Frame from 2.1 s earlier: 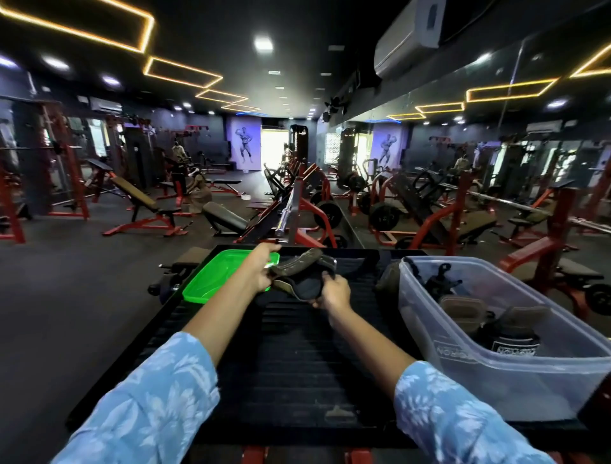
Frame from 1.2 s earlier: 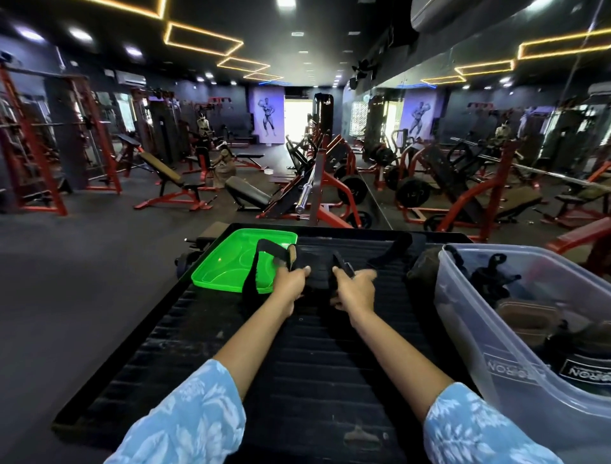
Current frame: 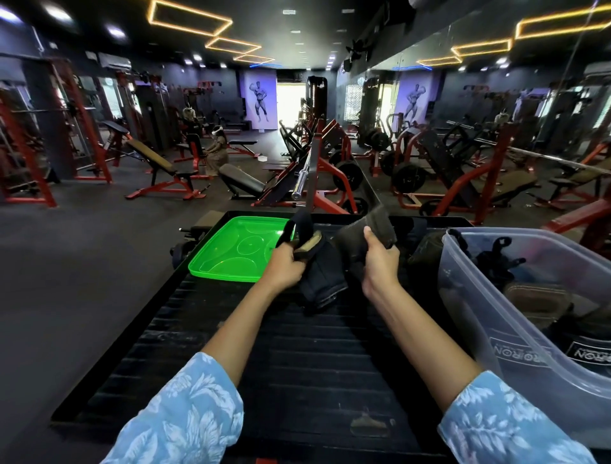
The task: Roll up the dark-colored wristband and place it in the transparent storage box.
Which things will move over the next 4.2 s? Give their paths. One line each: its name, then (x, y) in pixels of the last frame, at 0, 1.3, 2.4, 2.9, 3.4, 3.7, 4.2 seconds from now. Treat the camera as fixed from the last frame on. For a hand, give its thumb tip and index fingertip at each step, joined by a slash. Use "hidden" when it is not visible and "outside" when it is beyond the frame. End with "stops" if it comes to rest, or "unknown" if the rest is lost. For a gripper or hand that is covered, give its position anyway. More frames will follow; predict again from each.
black and olive wristband: (327, 266) (322, 283) (340, 241) (317, 242) (314, 248) (320, 254) (325, 258)
left hand: (303, 257)/(304, 249) (315, 274)/(314, 250) (346, 262)/(344, 247) (309, 248)/(306, 239) (298, 267)/(304, 242) (298, 269)/(302, 248) (302, 272)/(306, 239)
right hand: (360, 229)/(364, 230) (330, 259)/(335, 239) (346, 244)/(349, 242) (316, 246)/(315, 257) (332, 243)/(346, 205) (340, 238)/(334, 207) (347, 249)/(326, 232)

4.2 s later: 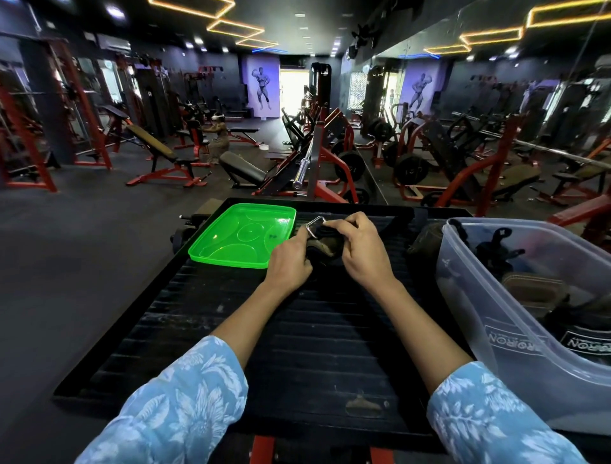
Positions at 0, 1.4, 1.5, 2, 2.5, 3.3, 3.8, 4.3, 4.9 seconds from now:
black and olive wristband: (325, 245) (313, 249) (307, 251) (297, 254) (317, 228) (310, 236) (300, 231) (306, 225) (323, 214)
left hand: (301, 258)/(306, 226) (292, 250)/(300, 243) (287, 251)/(293, 246) (286, 247)/(285, 253) (321, 230)/(315, 222) (308, 225)/(307, 235) (316, 223)/(295, 241) (312, 230)/(296, 235) (308, 207)/(320, 218)
right hand: (346, 237)/(326, 219) (340, 227)/(324, 216) (336, 230)/(319, 219) (330, 229)/(314, 220) (364, 223)/(363, 214) (390, 218)/(387, 220) (338, 224)/(340, 220) (315, 234)/(312, 227) (308, 241)/(309, 229)

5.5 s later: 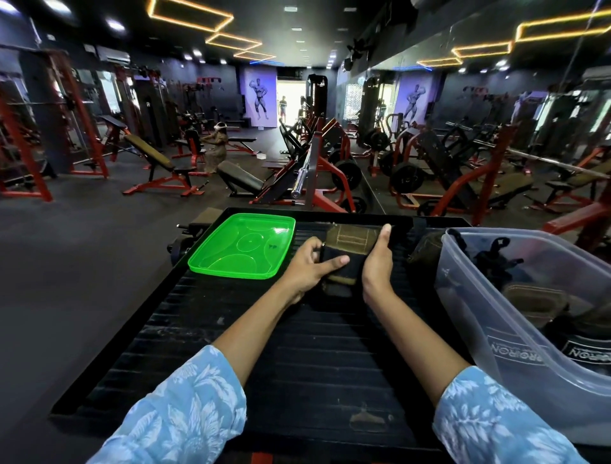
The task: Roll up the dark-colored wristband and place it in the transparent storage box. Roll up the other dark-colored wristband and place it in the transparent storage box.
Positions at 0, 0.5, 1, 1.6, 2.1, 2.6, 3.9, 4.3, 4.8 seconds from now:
black and olive wristband: (346, 258) (333, 269) (338, 275) (399, 259) (539, 218) (580, 252) (539, 327) (548, 320) (548, 320)
left hand: (350, 261)/(334, 251) (294, 242)/(306, 259) (303, 240)/(306, 257) (363, 215)/(382, 244) (539, 145)/(512, 201) (610, 283)/(583, 229) (544, 319)/(541, 309) (503, 272)/(496, 274) (352, 280)/(359, 283)
right hand: (384, 224)/(354, 238) (372, 238)/(350, 252) (350, 215)/(341, 241) (397, 204)/(431, 234) (591, 195)/outside outside (565, 353)/(556, 330) (521, 276)/(538, 290) (359, 290)/(378, 274)

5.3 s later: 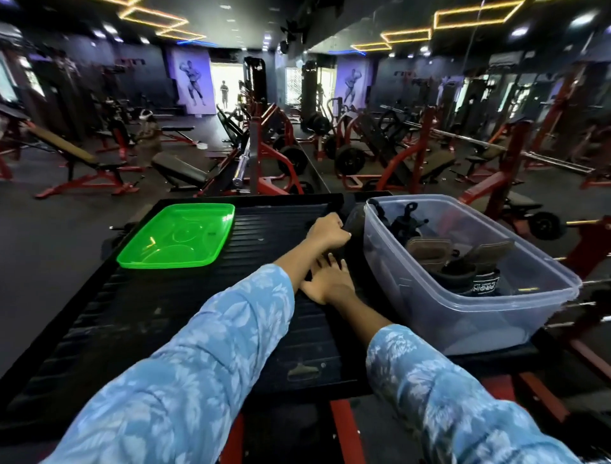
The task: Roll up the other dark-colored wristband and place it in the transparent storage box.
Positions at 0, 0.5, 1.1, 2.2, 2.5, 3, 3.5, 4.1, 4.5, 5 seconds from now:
black and olive wristband: (354, 221) (352, 211) (274, 227) (284, 235) (248, 221) (238, 237) (244, 241) (272, 254) (258, 241) (252, 234)
left hand: (349, 234)/(341, 229) (352, 221)/(340, 226) (253, 187)/(251, 188) (273, 239)/(268, 208) (253, 243)/(248, 221) (218, 227)/(237, 227) (222, 222)/(232, 232) (252, 259)/(250, 244) (237, 251)/(231, 242) (237, 225)/(244, 232)
right hand: (295, 275)/(309, 251) (300, 284)/(308, 254) (291, 275)/(305, 255) (279, 203)/(291, 219) (255, 208)/(247, 208) (256, 239)/(271, 248) (278, 251)/(283, 235) (298, 213)/(308, 203) (268, 224)/(262, 214) (234, 264)/(233, 256)

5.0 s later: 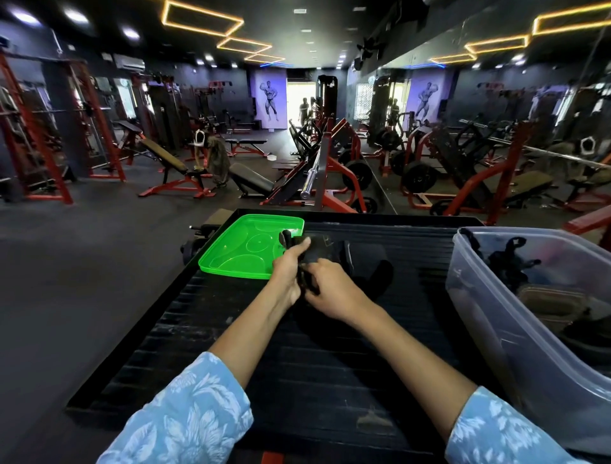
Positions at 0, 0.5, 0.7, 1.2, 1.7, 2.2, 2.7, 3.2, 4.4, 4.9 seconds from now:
black and olive wristband: (325, 255) (328, 270) (334, 274) (339, 268) (326, 263) (300, 258) (310, 255) (319, 256) (334, 261) (333, 262)
left hand: (310, 243)/(315, 250) (325, 258)/(314, 241) (331, 263)/(316, 246) (335, 253)/(345, 249) (328, 256)/(326, 251) (296, 248)/(286, 249) (302, 252)/(294, 249) (303, 266)/(306, 237) (306, 271)/(315, 237) (310, 272)/(322, 242)
right hand: (305, 285)/(304, 275) (334, 264)/(340, 239) (335, 277)/(341, 271) (340, 267)/(342, 260) (325, 266)/(329, 260) (314, 282)/(328, 291) (332, 242)/(331, 235) (345, 228)/(352, 245) (353, 241)/(350, 242) (354, 241)/(351, 241)

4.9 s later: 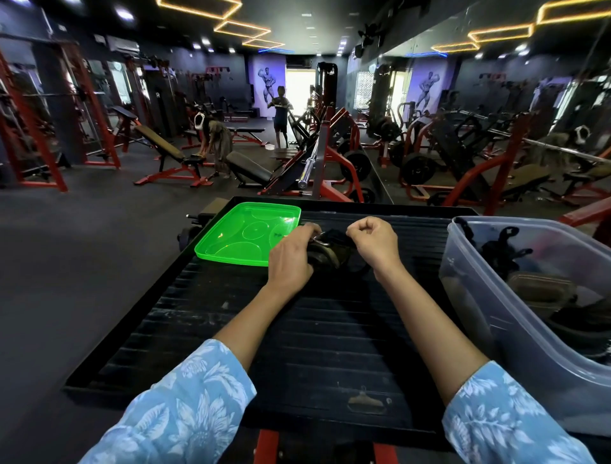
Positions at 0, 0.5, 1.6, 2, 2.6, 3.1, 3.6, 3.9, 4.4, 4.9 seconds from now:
black and olive wristband: (328, 249) (325, 248) (332, 259) (323, 257) (306, 259) (315, 261) (332, 253) (330, 280) (331, 299) (351, 301)
left hand: (305, 259)/(318, 230) (307, 251)/(317, 227) (309, 259)/(320, 210) (308, 251)/(307, 234) (288, 260)/(290, 260) (298, 262)/(309, 258) (348, 250)/(320, 248) (332, 259)/(319, 276) (345, 272)/(309, 290) (347, 303)/(352, 300)
right hand: (350, 229)/(346, 229) (351, 226)/(349, 227) (329, 234)/(333, 247) (357, 213)/(358, 209) (351, 218)/(332, 206) (375, 218)/(366, 208) (407, 235)/(407, 222) (425, 249)/(419, 238) (412, 254)/(403, 244) (435, 265)/(434, 251)

